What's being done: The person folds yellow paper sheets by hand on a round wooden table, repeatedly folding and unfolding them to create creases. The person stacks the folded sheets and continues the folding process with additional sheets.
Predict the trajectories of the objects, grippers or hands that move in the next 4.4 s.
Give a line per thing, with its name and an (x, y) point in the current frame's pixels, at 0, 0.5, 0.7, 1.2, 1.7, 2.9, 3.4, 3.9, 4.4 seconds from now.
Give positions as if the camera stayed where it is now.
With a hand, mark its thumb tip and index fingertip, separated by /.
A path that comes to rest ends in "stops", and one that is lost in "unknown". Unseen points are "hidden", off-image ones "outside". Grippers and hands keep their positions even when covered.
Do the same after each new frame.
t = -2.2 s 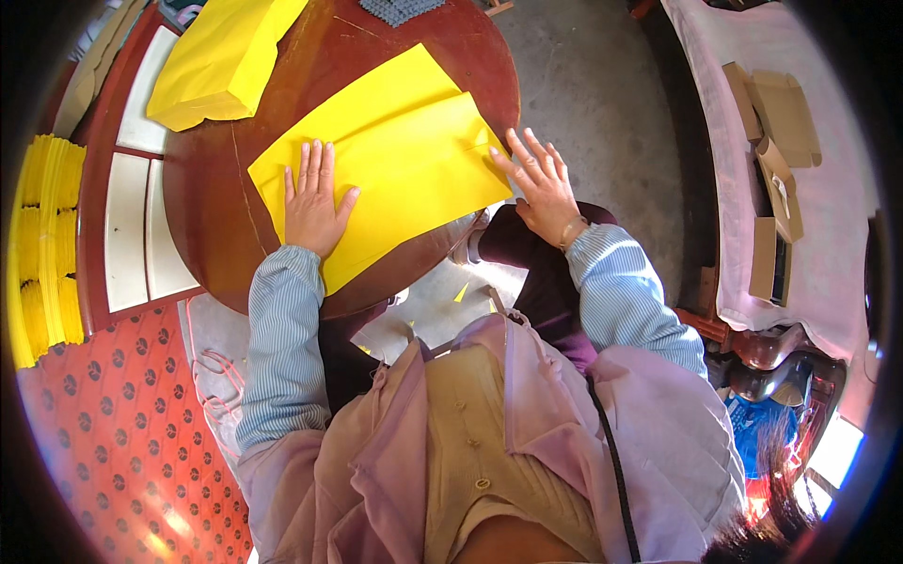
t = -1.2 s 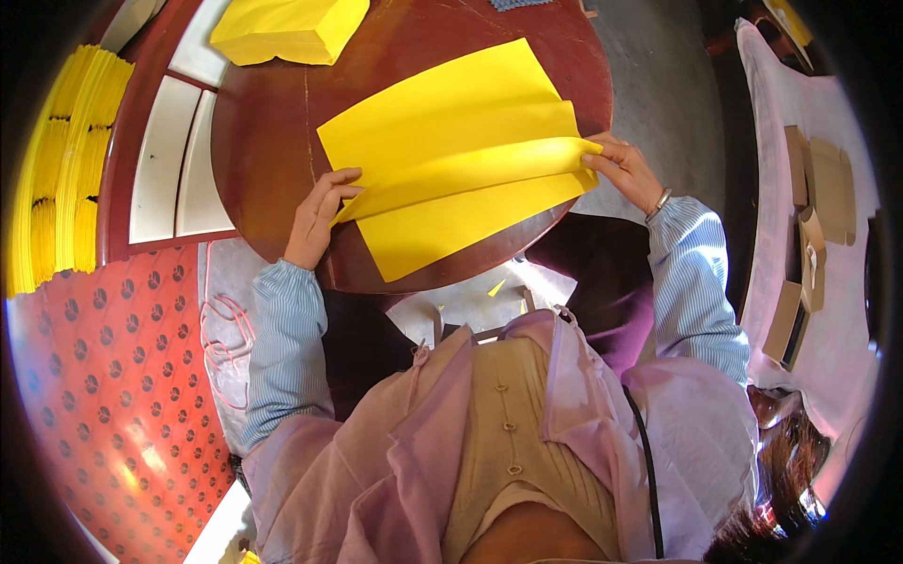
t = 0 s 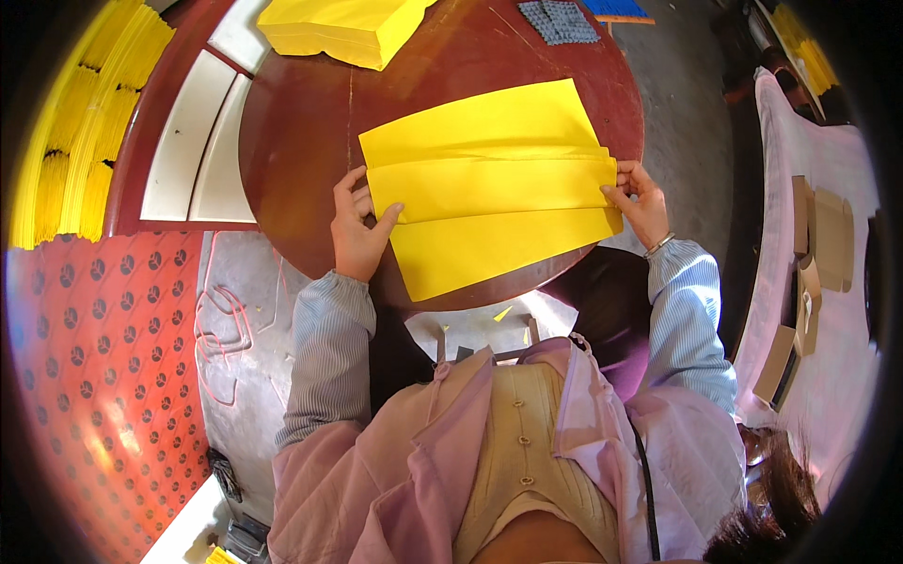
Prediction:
folded yellow paper strip: (494, 188) (495, 186) (494, 186) (492, 182) (493, 175) (491, 167) (485, 174) (481, 178) (479, 183)
left hand: (396, 205)/(366, 173) (395, 205)/(352, 173) (393, 204)/(352, 175) (390, 208)/(380, 185) (463, 185)/(440, 141) (446, 176)/(452, 154) (421, 191)/(425, 179) (443, 218)/(433, 200) (448, 222)/(438, 206)
right hand: (606, 188)/(609, 171) (607, 182)/(619, 165) (607, 180)/(620, 164) (601, 181)/(612, 160) (597, 174)/(609, 151) (488, 184)/(481, 157) (514, 183)/(510, 176) (518, 196)/(512, 187) (515, 201)/(508, 188)

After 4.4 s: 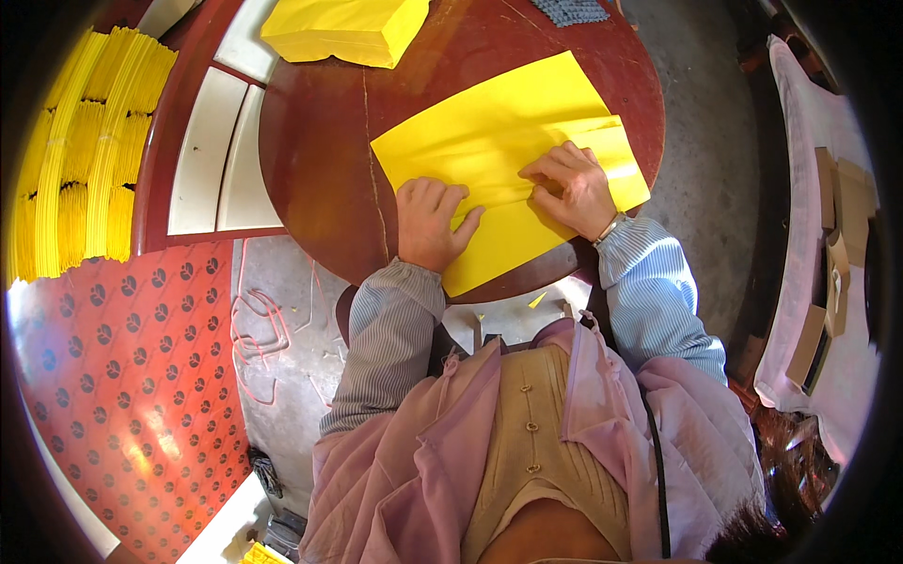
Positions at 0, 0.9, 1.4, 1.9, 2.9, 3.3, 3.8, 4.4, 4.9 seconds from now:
folded yellow paper strip: (502, 172) (503, 152) (505, 154) (507, 155) (513, 159) (514, 157) (513, 160) stops
left hand: (475, 213)/(463, 198) (452, 195)/(450, 174) (455, 180)/(442, 172) (451, 182)/(444, 166) (449, 185)/(446, 175) (481, 182)/(503, 161) (426, 194)/(427, 182) (411, 183)/(407, 170) (442, 191)/(455, 173)
right hand: (541, 188)/(532, 175) (505, 177)/(498, 166) (514, 166)/(513, 155) (559, 169)/(560, 161) (584, 190)/(588, 179) (584, 191)/(584, 174) (578, 201)/(584, 187) (597, 186)/(597, 174) (513, 185)/(504, 169)

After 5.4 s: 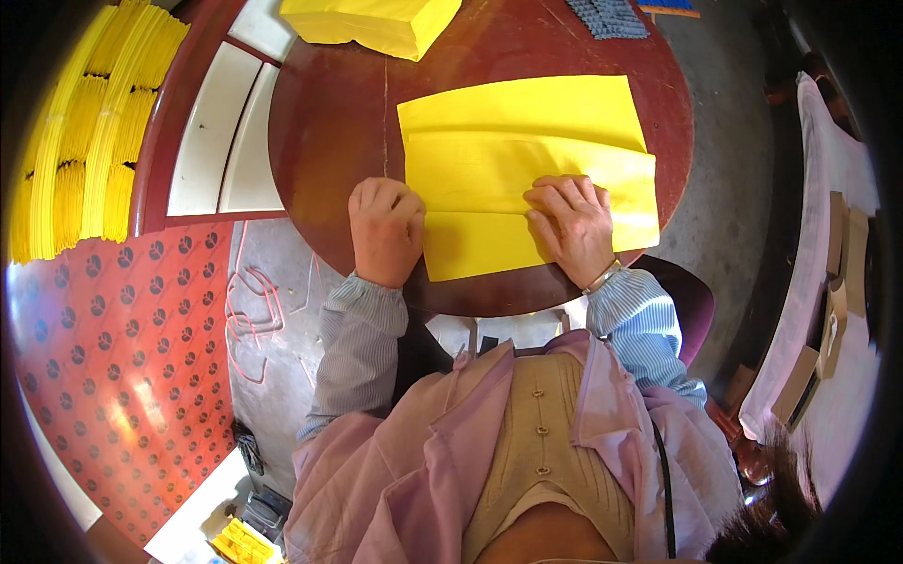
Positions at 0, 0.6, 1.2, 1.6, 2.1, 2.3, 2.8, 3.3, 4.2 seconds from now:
folded yellow paper strip: (528, 175) (545, 176) (539, 172) (534, 167) (535, 173) (529, 169) (542, 201) (338, 176) (318, 152)
left hand: (413, 208)/(419, 197) (503, 188)/(477, 130) (508, 186)/(484, 132) (488, 182)/(444, 128) (474, 174)/(431, 125) (478, 209)/(454, 182) (547, 207)/(549, 192) (321, 162)/(330, 158) (349, 141)/(311, 112)
right hand: (535, 212)/(534, 198) (590, 219)/(593, 199) (513, 187)/(528, 139) (596, 177)/(619, 140) (628, 148)/(625, 137) (627, 144)/(631, 141) (651, 192)/(649, 175) (405, 185)/(400, 168) unknown

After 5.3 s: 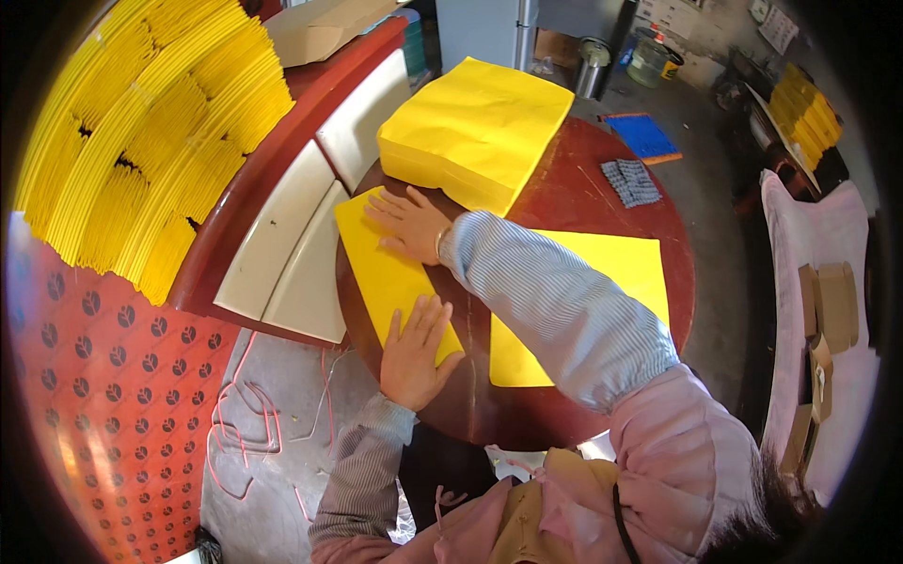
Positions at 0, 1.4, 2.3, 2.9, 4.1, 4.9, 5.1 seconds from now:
folded yellow paper strip: (395, 275) (376, 269) stops
flat yellow paper sheet: (593, 289) (599, 360) (428, 43) (484, 113) (483, 120) stops
left hand: (458, 352)/(448, 304) (525, 450)/(530, 443) (281, 10)/outside (495, 170)/(506, 155) (486, 177)/(503, 145) (494, 197)/(498, 171) (488, 191)/(490, 171)
right hand: (381, 242)/(365, 209) (677, 356)/(671, 362) outside (563, 74)/(564, 72) (546, 87)/(561, 73) (557, 196)/(556, 182) (550, 228)/(545, 210)

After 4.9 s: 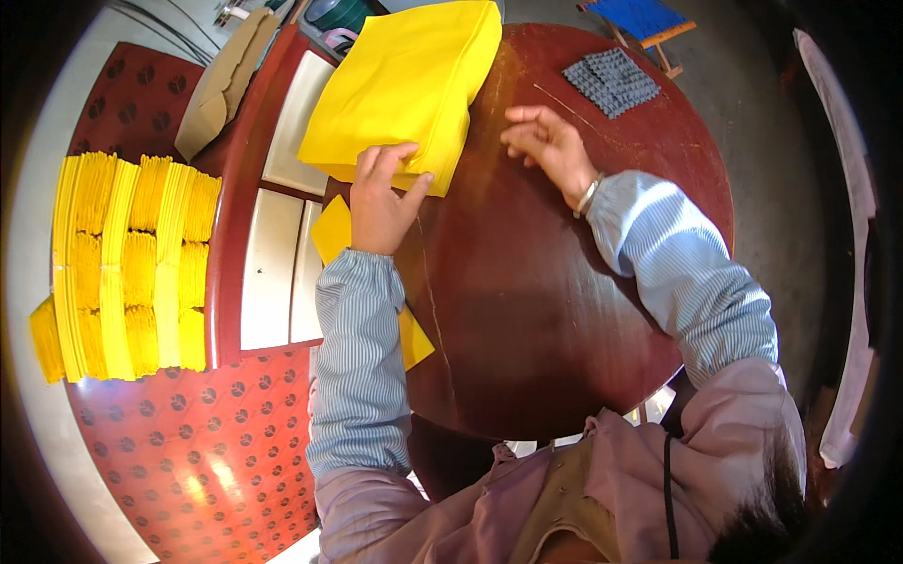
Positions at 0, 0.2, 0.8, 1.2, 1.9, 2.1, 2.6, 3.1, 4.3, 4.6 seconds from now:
sheaf of yellow paper sheets: (395, 92) (395, 92) (399, 87) (395, 84) (391, 87) (379, 75) (392, 67) (583, 262) (576, 345) (576, 385)
left hand: (424, 174)/(413, 147) (415, 171)/(407, 149) (401, 160)/(393, 147) (401, 152)/(392, 141) (388, 176)/(378, 165) (346, 153)/(397, 131) (312, 165)/(330, 100) (408, 320)/(455, 280) (552, 438)/(571, 424) (525, 483)/(547, 467)
right hand: (510, 136)/(508, 117) (513, 178)/(503, 158) (450, 165)/(438, 166) (441, 147)/(434, 156) (412, 117)/(423, 123) (391, 81)/(401, 88) (437, 23)/(441, 36) (653, 340)/(639, 320) (702, 337)/(694, 311) (681, 337)/(669, 335)

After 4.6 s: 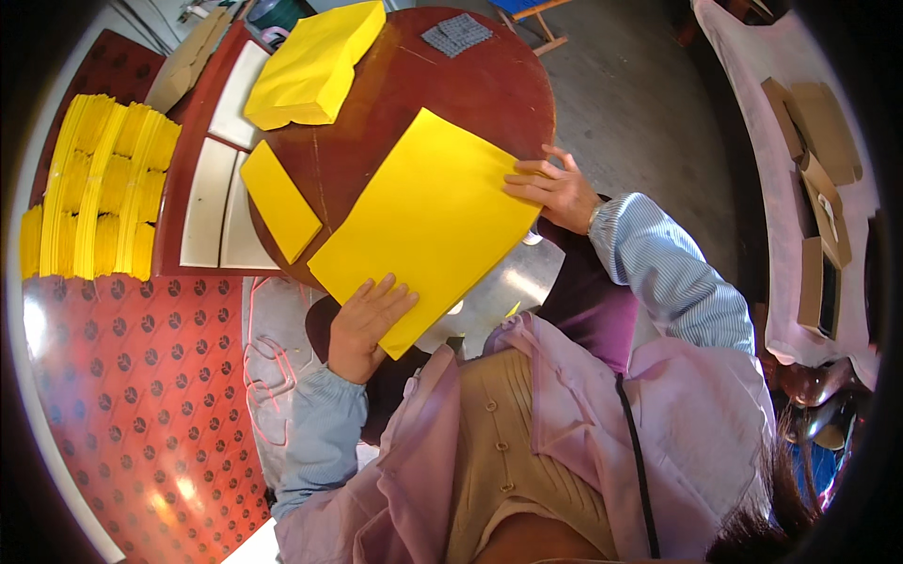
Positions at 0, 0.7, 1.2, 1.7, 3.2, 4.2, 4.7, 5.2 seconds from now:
sheaf of yellow paper sheets: (427, 226) (437, 189) (436, 162) (432, 155) stops
left hand: (399, 324)/(412, 298) (347, 161)/(347, 154) (353, 124)/(350, 130) (430, 170)/(413, 136) (400, 176)/(378, 145) (404, 180)/(384, 147) unknown
right hand: (531, 200)/(509, 187) (512, 102)/(508, 99) (502, 86)/(503, 83) (555, 168)/(565, 152) (473, 162)/(489, 114) (508, 81)/(507, 75) (508, 80)/(512, 81) (512, 82)/(515, 81)

